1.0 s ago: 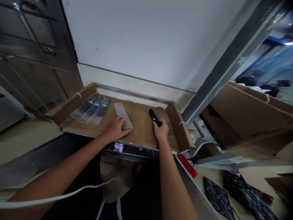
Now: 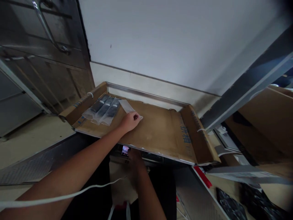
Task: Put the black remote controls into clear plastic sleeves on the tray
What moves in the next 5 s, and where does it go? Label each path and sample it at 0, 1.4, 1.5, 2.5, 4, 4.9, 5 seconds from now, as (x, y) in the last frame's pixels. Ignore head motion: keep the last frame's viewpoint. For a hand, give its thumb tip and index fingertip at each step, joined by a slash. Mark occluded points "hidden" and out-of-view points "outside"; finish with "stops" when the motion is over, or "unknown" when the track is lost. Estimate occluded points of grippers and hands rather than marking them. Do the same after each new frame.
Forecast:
black remote control: hidden hidden hidden (148, 174) (149, 115) stops
right hand: (130, 151)/(128, 145) (128, 151)/(130, 146) (128, 150)/(130, 146) (148, 183)/(147, 182) (143, 120)/(146, 121) stops

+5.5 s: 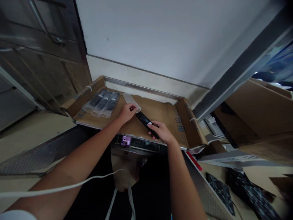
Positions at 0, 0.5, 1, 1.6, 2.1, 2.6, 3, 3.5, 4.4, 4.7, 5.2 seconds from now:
black remote control: (148, 123) (149, 124) (148, 122) (145, 117) (144, 116) (142, 114) (143, 113) (143, 111) (143, 109) (142, 107) (141, 106)
clear plastic sleeve: (131, 103) (133, 103) (133, 103) (138, 102) (135, 104) (138, 105) (139, 105) (141, 105) stops
left hand: (137, 108)/(137, 109) (138, 111)/(140, 111) (141, 114)/(143, 113) (142, 116)/(144, 114) (141, 116)/(143, 115) (142, 116)/(143, 115) (140, 112)/(140, 112) (140, 114)/(141, 113) (142, 116)/(142, 116) stops
right hand: (148, 124)/(148, 125) (147, 123)/(147, 121) (146, 121)/(149, 113) (143, 117)/(148, 115) (145, 115)/(148, 115) (149, 109)/(148, 115) (143, 118)/(146, 115) (142, 119)/(148, 117) (144, 117)/(149, 118) (144, 117)/(146, 116) (146, 117)/(145, 115)

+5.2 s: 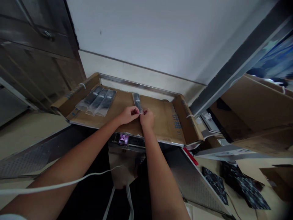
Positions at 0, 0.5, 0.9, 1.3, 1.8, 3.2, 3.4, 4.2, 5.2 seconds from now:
clear plastic sleeve: (138, 105) (138, 105) (138, 105) (137, 105) (138, 105) (136, 105) (136, 105) (136, 107) (133, 108)
left hand: (139, 115)/(138, 115) (140, 114)/(138, 115) (139, 114)/(138, 115) (139, 114)/(138, 115) (139, 114)/(138, 115) (133, 112)/(134, 111) (132, 112)/(132, 110) (132, 120)/(134, 117) (133, 110)/(135, 103)
right hand: (143, 114)/(142, 113) (143, 114)/(142, 112) (142, 115)/(142, 112) (142, 114)/(142, 112) (142, 114)/(142, 112) (138, 113)/(139, 113) (138, 114)/(139, 113) (140, 119)/(140, 117) (143, 114)/(141, 109)

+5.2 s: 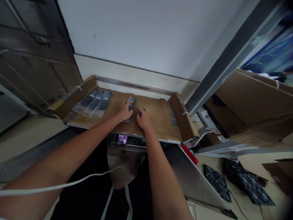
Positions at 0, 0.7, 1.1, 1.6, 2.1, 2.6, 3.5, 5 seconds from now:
black remote control: (130, 105) (110, 103) (110, 103) (110, 103) (110, 103) (110, 103) (112, 104) (129, 104)
clear plastic sleeve: (130, 108) (109, 105) (109, 106) (109, 106) (109, 106) (109, 106) (111, 105) (129, 105)
left hand: (129, 110)/(131, 104) (112, 112)/(114, 107) unknown
right hand: (139, 114)/(137, 108) (145, 116)/(143, 115) unknown

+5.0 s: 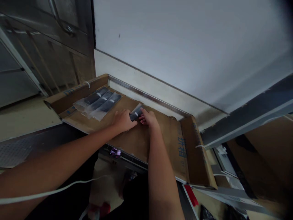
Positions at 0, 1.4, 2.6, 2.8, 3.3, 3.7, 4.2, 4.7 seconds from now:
black remote control: (135, 114) (139, 115) (141, 115) (141, 116) (140, 116) (142, 114) (139, 106) (138, 111)
clear plastic sleeve: (134, 115) (136, 119) (138, 118) (138, 119) (138, 119) (140, 117) (138, 105) (145, 97)
left hand: (135, 121)/(131, 116) (137, 123)/(135, 120) (138, 125)/(137, 115) (138, 125)/(137, 114) (138, 124)/(137, 114) stops
right hand: (140, 108)/(140, 115) (150, 109)/(150, 112) (153, 109)/(152, 110) (153, 109)/(152, 110) (152, 110)/(149, 113) (157, 107)/(153, 110) (148, 90)/(145, 95) (159, 79)/(155, 84)

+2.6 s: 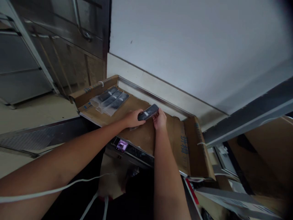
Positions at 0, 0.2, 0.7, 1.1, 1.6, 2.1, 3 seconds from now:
black remote control: (147, 114) (147, 114) (146, 114) (148, 112) (146, 105) (145, 109) (144, 112)
clear plastic sleeve: (145, 116) (145, 116) (144, 117) (146, 114) (146, 104) (153, 96) (163, 137)
right hand: (159, 108)/(158, 109) (159, 108)/(158, 109) (157, 109)/(155, 111) (162, 106)/(159, 109) (157, 90)/(154, 94) (168, 81)/(163, 85) (174, 123)/(175, 123)

